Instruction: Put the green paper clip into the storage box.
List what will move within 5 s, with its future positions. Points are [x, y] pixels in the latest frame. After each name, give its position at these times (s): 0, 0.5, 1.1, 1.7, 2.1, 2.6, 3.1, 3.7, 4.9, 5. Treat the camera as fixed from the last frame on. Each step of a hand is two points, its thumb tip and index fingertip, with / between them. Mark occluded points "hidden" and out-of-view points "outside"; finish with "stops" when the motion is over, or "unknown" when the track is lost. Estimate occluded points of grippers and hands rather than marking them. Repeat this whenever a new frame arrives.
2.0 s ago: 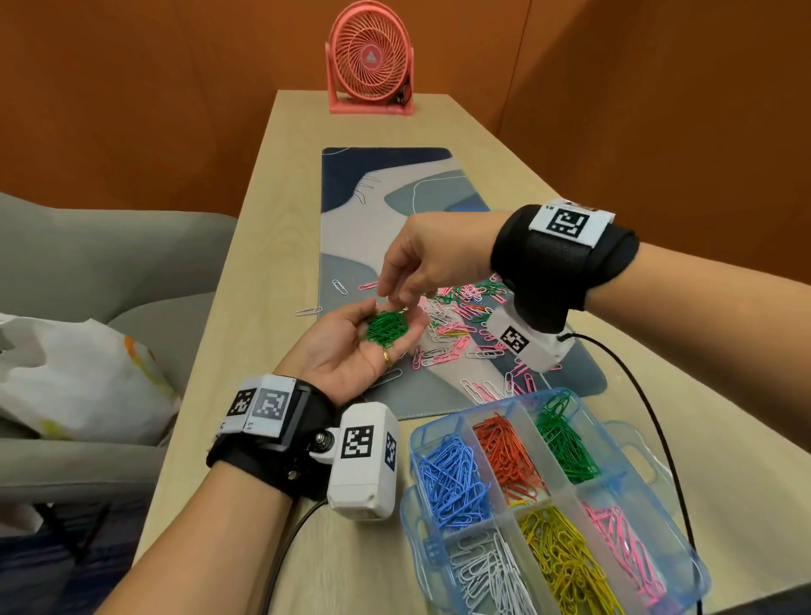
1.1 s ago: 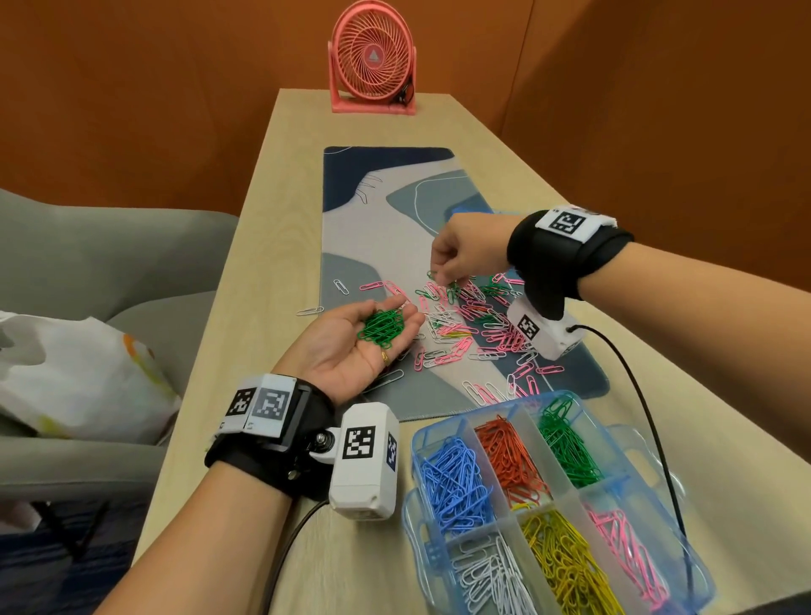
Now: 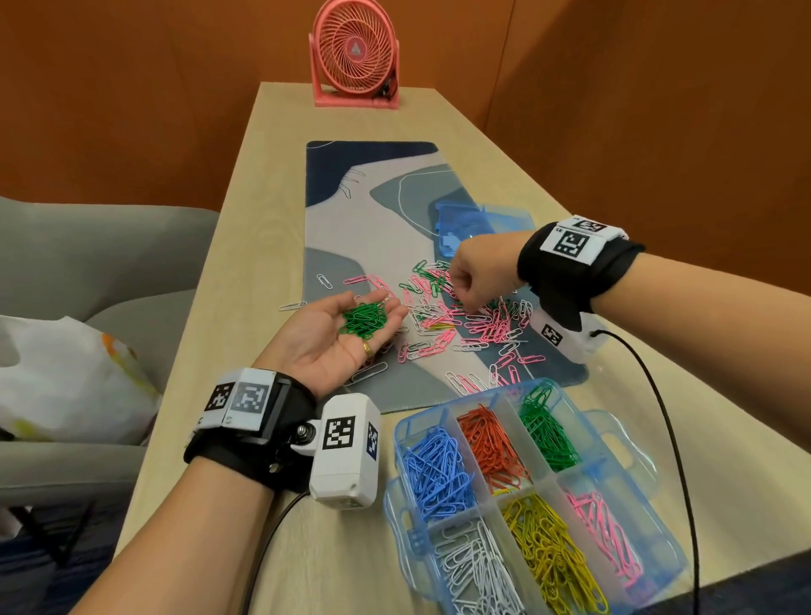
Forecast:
bunch of green paper clips: [364, 320] [371, 323] [370, 327] [364, 332] [361, 329] [367, 334] stops
green paper clip: hidden [474, 283] [407, 270] [388, 279] [396, 283] [396, 286] [404, 282] [406, 290] [417, 291] [414, 288]
left hand: [363, 293]/[398, 295] [371, 298]/[404, 299] [383, 297]/[396, 300] [386, 299]/[401, 296] [380, 297]/[386, 299] [386, 301]/[387, 302] [387, 301]/[387, 302] [392, 304]/[387, 306] [387, 305]/[398, 312] [385, 305]/[397, 313]
right hand: [472, 300]/[473, 300] [477, 290]/[481, 290] [408, 271]/[400, 265] [391, 272]/[392, 265] [396, 275]/[396, 269] [394, 274]/[386, 275] [400, 269]/[397, 271] [402, 279]/[398, 280] [415, 282]/[406, 281] [418, 282]/[411, 281]

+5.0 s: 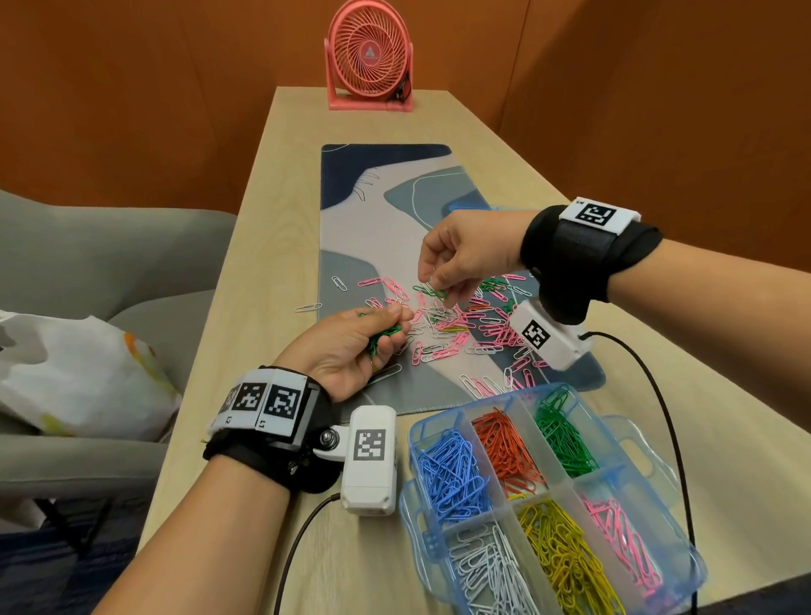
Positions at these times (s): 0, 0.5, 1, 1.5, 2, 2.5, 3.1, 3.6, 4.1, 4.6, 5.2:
bunch of green paper clips: [383, 339] [382, 331] [369, 323] stops
green paper clip: [428, 290] [393, 295] hidden hidden hidden hidden hidden hidden hidden hidden hidden
left hand: [399, 307]/[411, 315] [378, 289]/[411, 309] [367, 287]/[399, 296] [365, 285]/[398, 297] [365, 286]/[398, 297] [368, 291]/[404, 300] stops
right hand: [432, 284]/[425, 283] [385, 285]/[374, 286] [444, 309]/[436, 306] [442, 316]/[435, 310] [442, 307]/[433, 306] [429, 291]/[427, 292] [413, 268]/[410, 277] [429, 281]/[422, 281] [425, 285]/[426, 285] [424, 274]/[420, 275] [458, 246]/[443, 255]

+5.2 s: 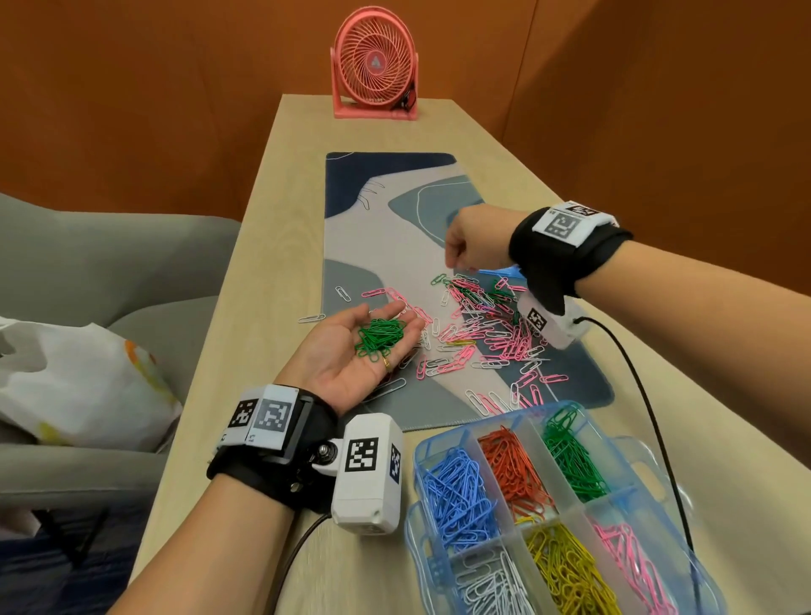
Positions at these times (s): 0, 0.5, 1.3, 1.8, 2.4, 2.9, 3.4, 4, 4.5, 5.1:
green paper clip: [438, 279] [436, 282] [457, 290] [461, 297] [405, 321] hidden hidden hidden hidden hidden
green paper clip: hidden hidden hidden hidden hidden hidden hidden [499, 284] [500, 288] [472, 274]
left hand: [376, 305]/[414, 308] [374, 305]/[410, 308] [379, 305]/[416, 311] [378, 305]/[417, 311] [384, 308]/[419, 313] [392, 310]/[419, 310] stops
right hand: [464, 258]/[448, 267] [438, 276]/[432, 274] [474, 291]/[470, 293] [476, 298]/[467, 299] [406, 309]/[394, 302] [505, 267]/[499, 275] [498, 297]/[503, 295] [507, 279]/[502, 281] [504, 297]/[512, 290] [479, 281]/[478, 278]

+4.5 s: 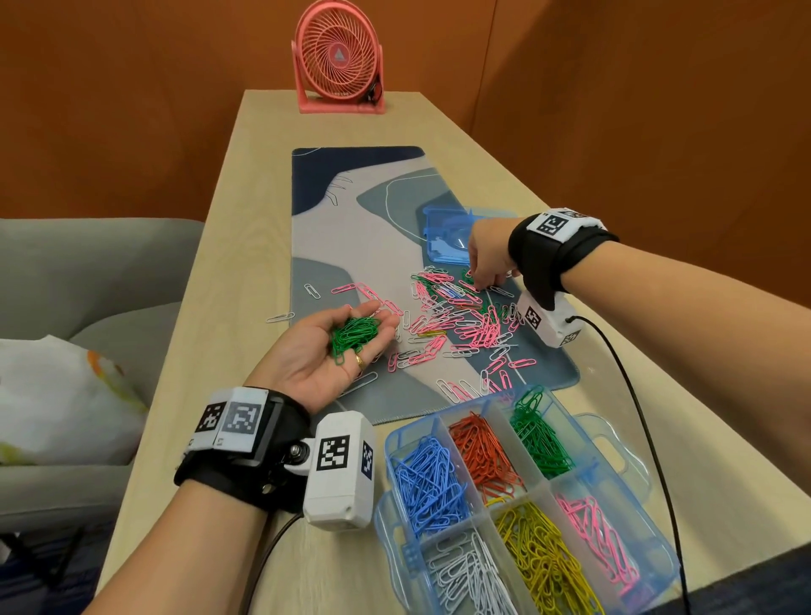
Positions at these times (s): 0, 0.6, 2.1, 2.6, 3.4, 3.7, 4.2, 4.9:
green paper clip: [469, 278] [439, 265] hidden hidden hidden hidden hidden hidden
right hand: [472, 286]/[481, 279] [446, 272]/[445, 268] [500, 311]/[492, 303] [494, 297]/[489, 297] [399, 282]/[387, 287] [502, 299]/[493, 300] [508, 319]/[502, 312] [482, 298]/[470, 296]

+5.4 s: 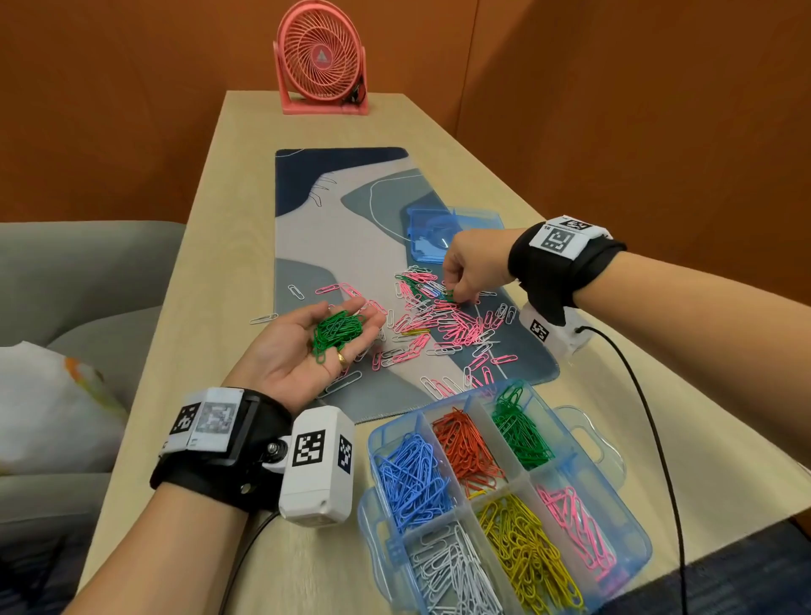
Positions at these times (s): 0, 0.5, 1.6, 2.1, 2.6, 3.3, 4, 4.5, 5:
green paper clip: [449, 297] [347, 303] hidden hidden hidden hidden hidden hidden hidden
green paper clip: hidden hidden [417, 286] [416, 289] [398, 278] hidden hidden hidden hidden
right hand: [454, 297]/[457, 297] [356, 301]/[342, 303] [432, 270]/[423, 275] [425, 287]/[423, 284] [403, 276]/[401, 274] [406, 267]/[399, 275] [417, 282]/[421, 283] [420, 282]/[422, 285] [368, 289]/[355, 290]

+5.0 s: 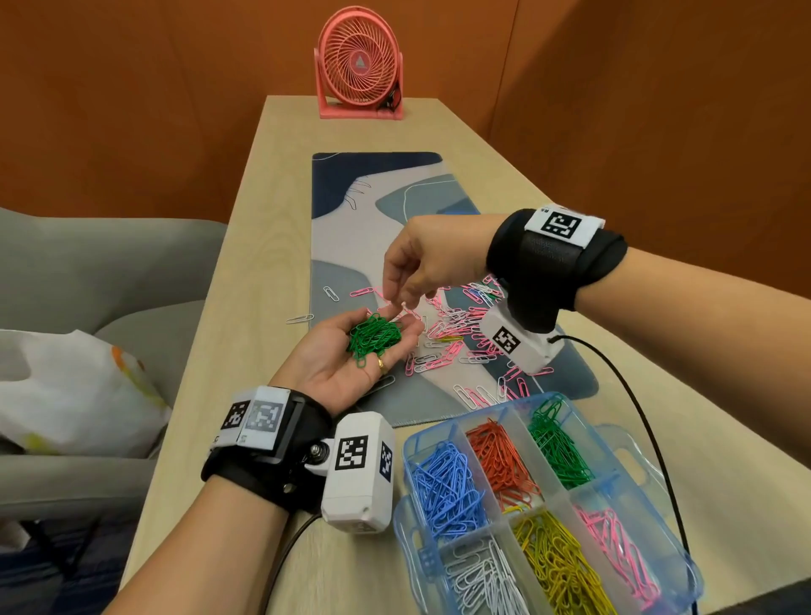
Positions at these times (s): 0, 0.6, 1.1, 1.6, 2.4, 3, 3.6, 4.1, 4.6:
right hand: [405, 294]/[392, 295] [494, 279]/[483, 286] [492, 295]/[494, 292] [498, 273]/[502, 278] [480, 280]/[490, 276] [476, 268]/[479, 276] [400, 284]/[391, 288] [468, 273]/[462, 278] [460, 277]/[460, 276]

